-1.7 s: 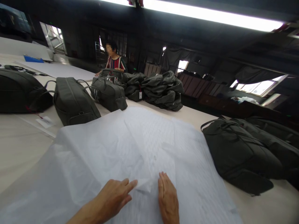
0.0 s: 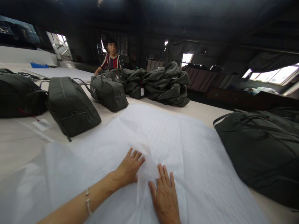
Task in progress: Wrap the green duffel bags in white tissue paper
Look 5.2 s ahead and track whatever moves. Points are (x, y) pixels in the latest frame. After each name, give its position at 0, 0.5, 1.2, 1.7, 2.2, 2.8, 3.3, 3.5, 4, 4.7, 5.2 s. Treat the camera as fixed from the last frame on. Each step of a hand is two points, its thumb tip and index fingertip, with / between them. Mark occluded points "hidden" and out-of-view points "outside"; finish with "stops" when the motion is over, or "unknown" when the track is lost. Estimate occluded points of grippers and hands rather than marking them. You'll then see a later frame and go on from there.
white tissue paper sheet: (89, 180) (97, 180) (97, 181) (96, 182) (96, 185) (98, 185) (98, 183) (99, 183) (99, 183) (112, 180) (112, 180)
left hand: (144, 174)/(147, 156) (139, 178)/(140, 153) (154, 170)/(155, 151) (152, 175)/(153, 156) (156, 184)/(156, 161) (155, 188)/(156, 161) (148, 172)/(148, 152) (159, 203)/(159, 168) (158, 212)/(157, 173) (150, 196)/(156, 172) (152, 194)/(155, 169)
right hand: (151, 182)/(154, 168) (152, 181)/(153, 169) (154, 183)/(153, 171) (157, 188)/(154, 176) (156, 203)/(156, 185) (163, 167)/(164, 156) (156, 164)/(159, 153) (158, 164)/(160, 152) (158, 163)/(160, 153) (226, 198)/(215, 188) unknown

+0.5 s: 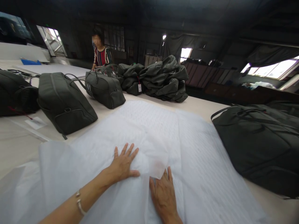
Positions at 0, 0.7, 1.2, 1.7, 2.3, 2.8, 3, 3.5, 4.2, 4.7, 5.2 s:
white tissue paper sheet: (96, 177) (96, 179) (95, 180) (95, 183) (97, 183) (96, 181) (97, 180) (98, 181) (111, 177) stops
left hand: (137, 174)/(137, 149) (152, 166)/(153, 147) (150, 171)/(151, 153) (154, 179)/(153, 157) (153, 183)/(153, 157) (146, 168)/(145, 148) (157, 198)/(157, 164) (156, 206)/(155, 169) (148, 191)/(154, 167) (150, 190)/(153, 165) (150, 191)/(153, 165)
right hand: (150, 177)/(151, 165) (152, 179)/(151, 167) (155, 183)/(152, 172) (155, 197)/(154, 180) (161, 163)/(162, 152) (154, 160)/(157, 149) (156, 160)/(157, 148) (156, 159)/(158, 149) (222, 191)/(212, 181) unknown

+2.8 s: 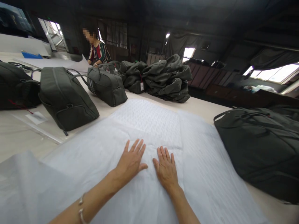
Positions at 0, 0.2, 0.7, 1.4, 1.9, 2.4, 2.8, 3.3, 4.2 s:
white tissue paper sheet: (96, 177) (97, 177) (97, 177) (110, 174) (110, 174) (110, 174) (110, 174) (110, 174) (91, 191)
left hand: (147, 167)/(147, 147) (158, 198)/(158, 164) (156, 206)/(156, 169) (148, 190)/(155, 167) (151, 189)/(154, 165) (151, 191)/(154, 165) (152, 192)/(155, 166) (151, 202)/(156, 168) (156, 207)/(158, 168)
right hand: (155, 160)/(158, 149) (157, 159)/(159, 148) (157, 159)/(159, 149) (227, 196)/(216, 185) unknown

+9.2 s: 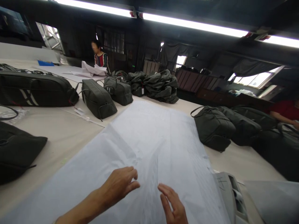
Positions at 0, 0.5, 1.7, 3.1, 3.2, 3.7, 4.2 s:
white tissue paper sheet: (103, 177) (102, 174) (105, 172) (109, 158) (111, 158) (112, 161) (110, 167)
left hand: (139, 193)/(137, 187) (132, 204)/(132, 202) (141, 205)/(139, 194) (108, 140)/(103, 134) (114, 146)/(110, 137) (131, 170)/(131, 171) (145, 179)/(146, 175)
right hand: (160, 194)/(157, 182) (148, 180)/(154, 172) unknown

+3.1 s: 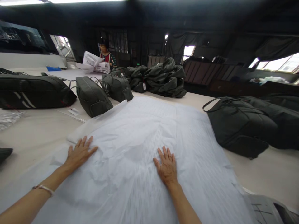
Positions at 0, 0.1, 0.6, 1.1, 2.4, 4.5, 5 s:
white tissue paper sheet: (100, 165) (102, 165) (100, 170) (96, 180) (95, 189) outside outside
left hand: (96, 144)/(93, 137) (102, 152)/(100, 141) (121, 186)/(121, 187) (137, 202)/(139, 194) (151, 223)/(160, 207) (150, 190)/(156, 173) (150, 192)/(155, 172)
right hand: (155, 159)/(159, 149) (155, 159)/(159, 149) (147, 162)/(151, 152) (158, 170)/(155, 159) (161, 144)/(161, 139) outside unknown

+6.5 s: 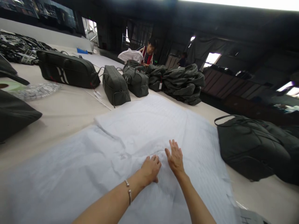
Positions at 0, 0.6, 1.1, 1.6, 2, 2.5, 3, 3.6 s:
white tissue paper sheet: (103, 174) (103, 174) (103, 174) outside outside outside outside outside
left hand: (158, 184)/(161, 164) (139, 199)/(146, 173) (146, 187)/(149, 165) outside outside outside outside unknown
right hand: (167, 151)/(169, 145) (153, 190)/(155, 172) (164, 182)/(167, 166) outside outside outside outside outside

